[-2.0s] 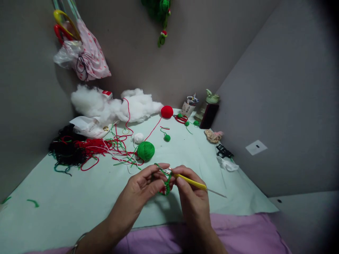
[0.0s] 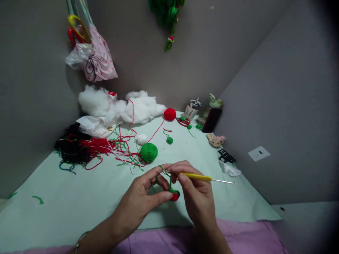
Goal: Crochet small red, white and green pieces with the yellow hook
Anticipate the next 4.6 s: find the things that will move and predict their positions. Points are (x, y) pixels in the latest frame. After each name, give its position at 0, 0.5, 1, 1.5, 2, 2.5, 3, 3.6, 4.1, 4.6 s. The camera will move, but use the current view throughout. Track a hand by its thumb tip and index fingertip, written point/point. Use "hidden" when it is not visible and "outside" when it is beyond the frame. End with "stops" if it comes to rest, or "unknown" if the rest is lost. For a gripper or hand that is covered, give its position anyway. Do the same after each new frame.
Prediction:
yellow-handled crochet hook: (197, 177) (205, 162) (206, 192) (203, 204) (194, 211) (181, 220) (199, 208) (198, 193) (192, 194) (196, 191)
small red, white and green crochet piece: (174, 195) (164, 184) (163, 180) (163, 176) (168, 179) (163, 179) (170, 178) (168, 183) (164, 190) (174, 201)
left hand: (174, 192)/(174, 169) (168, 177)/(167, 162) (166, 173)/(163, 160) (164, 174)/(159, 160) (168, 180)/(165, 166) (164, 171)/(159, 173) (163, 172)/(161, 178) (165, 180)/(161, 186) (162, 194)/(162, 193) (175, 209)/(166, 210)
right hand: (180, 173)/(173, 171) (190, 161)/(183, 165) (185, 186)/(176, 187) (183, 193)/(173, 191) (174, 192)/(166, 183) (170, 194)/(159, 189) (178, 191)/(173, 189) (180, 190)/(176, 186) (176, 195)/(172, 193) (185, 196)/(178, 198)

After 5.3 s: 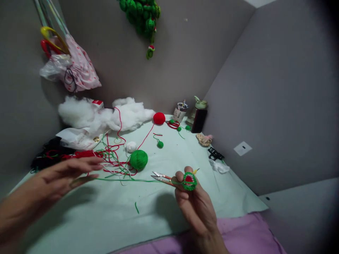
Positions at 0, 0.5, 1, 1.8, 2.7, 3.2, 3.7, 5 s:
yellow-handled crochet hook: (194, 174) (193, 178) (203, 192) (193, 241) (196, 190) (192, 188) (191, 186) (181, 192)
small red, white and green crochet piece: (189, 181) (179, 188) (176, 189) (164, 193) (157, 193) (155, 198) (154, 197) (156, 186)
right hand: (191, 177)/(187, 174) (186, 178)/(182, 184) (187, 187)/(182, 188) (166, 208)/(167, 199) (183, 188)/(176, 192) (177, 189)/(172, 196) (177, 186)/(171, 193) (160, 188)/(159, 184)

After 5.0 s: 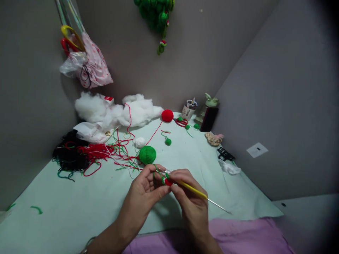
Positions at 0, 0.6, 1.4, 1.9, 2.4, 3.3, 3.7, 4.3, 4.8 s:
yellow-handled crochet hook: (192, 188) (192, 190) (197, 189) (188, 186) (191, 193) (189, 188) (187, 190) (184, 191) (182, 199)
small red, white and green crochet piece: (166, 181) (166, 180) (173, 196) (177, 202) (182, 211) (166, 189) (165, 187) (165, 184) (164, 181)
left hand: (173, 186)/(164, 173) (168, 184)/(155, 181) (169, 186)/(167, 189) (166, 191)/(165, 187) (153, 178)/(159, 176) (164, 187)/(166, 185) (162, 185)/(161, 188) (154, 186)/(164, 188) (160, 185)/(163, 185)
right hand: (170, 183)/(170, 179) (170, 182)/(173, 180) (174, 190)/(179, 190) (175, 195)/(180, 193) (180, 203)/(186, 204) (169, 184)/(169, 183) (164, 189)/(167, 184) (165, 189)/(166, 184) (168, 185)/(166, 183)

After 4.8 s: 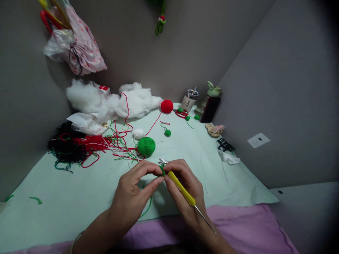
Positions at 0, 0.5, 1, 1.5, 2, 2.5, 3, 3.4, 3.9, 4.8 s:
yellow-handled crochet hook: (182, 188) (185, 189) (182, 186) (186, 186) (188, 190) (186, 192) (199, 186) (194, 191) (193, 197) (182, 229)
small red, white and green crochet piece: (163, 171) (161, 171) (161, 174) (163, 175) (162, 177) (161, 176) (175, 179) (167, 180) (164, 180) (157, 175)
left hand: (159, 175)/(162, 175) (159, 176)/(156, 178) (161, 178)/(155, 172) (160, 179)/(163, 174) (160, 178)/(160, 175) (159, 177)/(151, 172) (129, 147)/(139, 153) (145, 182)/(158, 187) (170, 182)/(168, 160) (151, 176)/(154, 155)
right hand: (167, 176)/(165, 173) (168, 175)/(163, 173) (163, 177)/(164, 174) (166, 175)/(169, 176) (167, 178)/(164, 177) (166, 178)/(165, 180) (178, 181)/(184, 179) (171, 181)/(175, 180) (169, 184)/(169, 186) (166, 200)/(156, 195)

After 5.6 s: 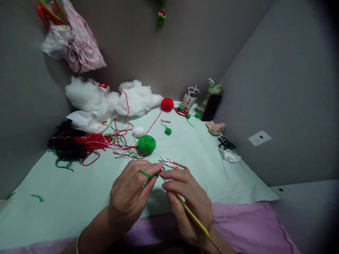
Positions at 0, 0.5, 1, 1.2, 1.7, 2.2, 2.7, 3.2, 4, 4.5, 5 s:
yellow-handled crochet hook: (192, 214) (194, 214) (189, 203) (197, 192) (194, 198) (187, 210) (178, 229) (188, 202) (190, 215) (190, 216) (199, 217)
small red, white and green crochet piece: (160, 171) (159, 171) (159, 173) (160, 172) (161, 171) (156, 168) (157, 172) (161, 172) (154, 177) (152, 174) (154, 177)
left hand: (151, 174)/(163, 166) (150, 174)/(162, 167) (149, 176)/(164, 169) (150, 178)/(167, 174) (151, 176)/(160, 172) (150, 168)/(154, 157) (158, 172)/(153, 155) (160, 173)/(155, 155) (156, 177)/(157, 153) (150, 174)/(164, 158) (151, 175)/(162, 162)
right hand: (172, 193)/(161, 190) (174, 194)/(164, 195) (172, 185)/(161, 186) (172, 183)/(166, 188) (172, 185)/(164, 185) (169, 186)/(158, 182) (166, 195)/(155, 186) (172, 185)/(166, 182) (168, 199)/(159, 184) (170, 196)/(160, 187) (176, 199)/(168, 191)

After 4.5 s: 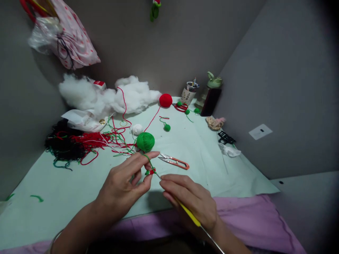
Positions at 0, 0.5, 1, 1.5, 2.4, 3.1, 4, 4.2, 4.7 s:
yellow-handled crochet hook: (189, 212) (198, 213) (191, 235) (203, 194) (201, 189) (205, 196) (202, 200) (201, 201) (202, 191)
small red, white and green crochet piece: (150, 171) (152, 174) (148, 173) (153, 176) (151, 178) (152, 177) (150, 177) (150, 179) (149, 181)
left hand: (148, 172)/(162, 155) (149, 173)/(160, 158) (143, 173)/(154, 155) (156, 178)/(157, 158) (159, 179)/(159, 160) (158, 176)/(160, 162) (159, 176)/(158, 159) (158, 178)/(159, 158) (151, 182)/(159, 160)
right hand: (169, 193)/(158, 184) (174, 195)/(166, 188) (172, 206)/(161, 195) (180, 185)/(173, 185) (181, 181)/(173, 183) (179, 184)/(173, 186) (177, 187)/(170, 187) (178, 188)/(169, 188) (178, 183)/(171, 185)

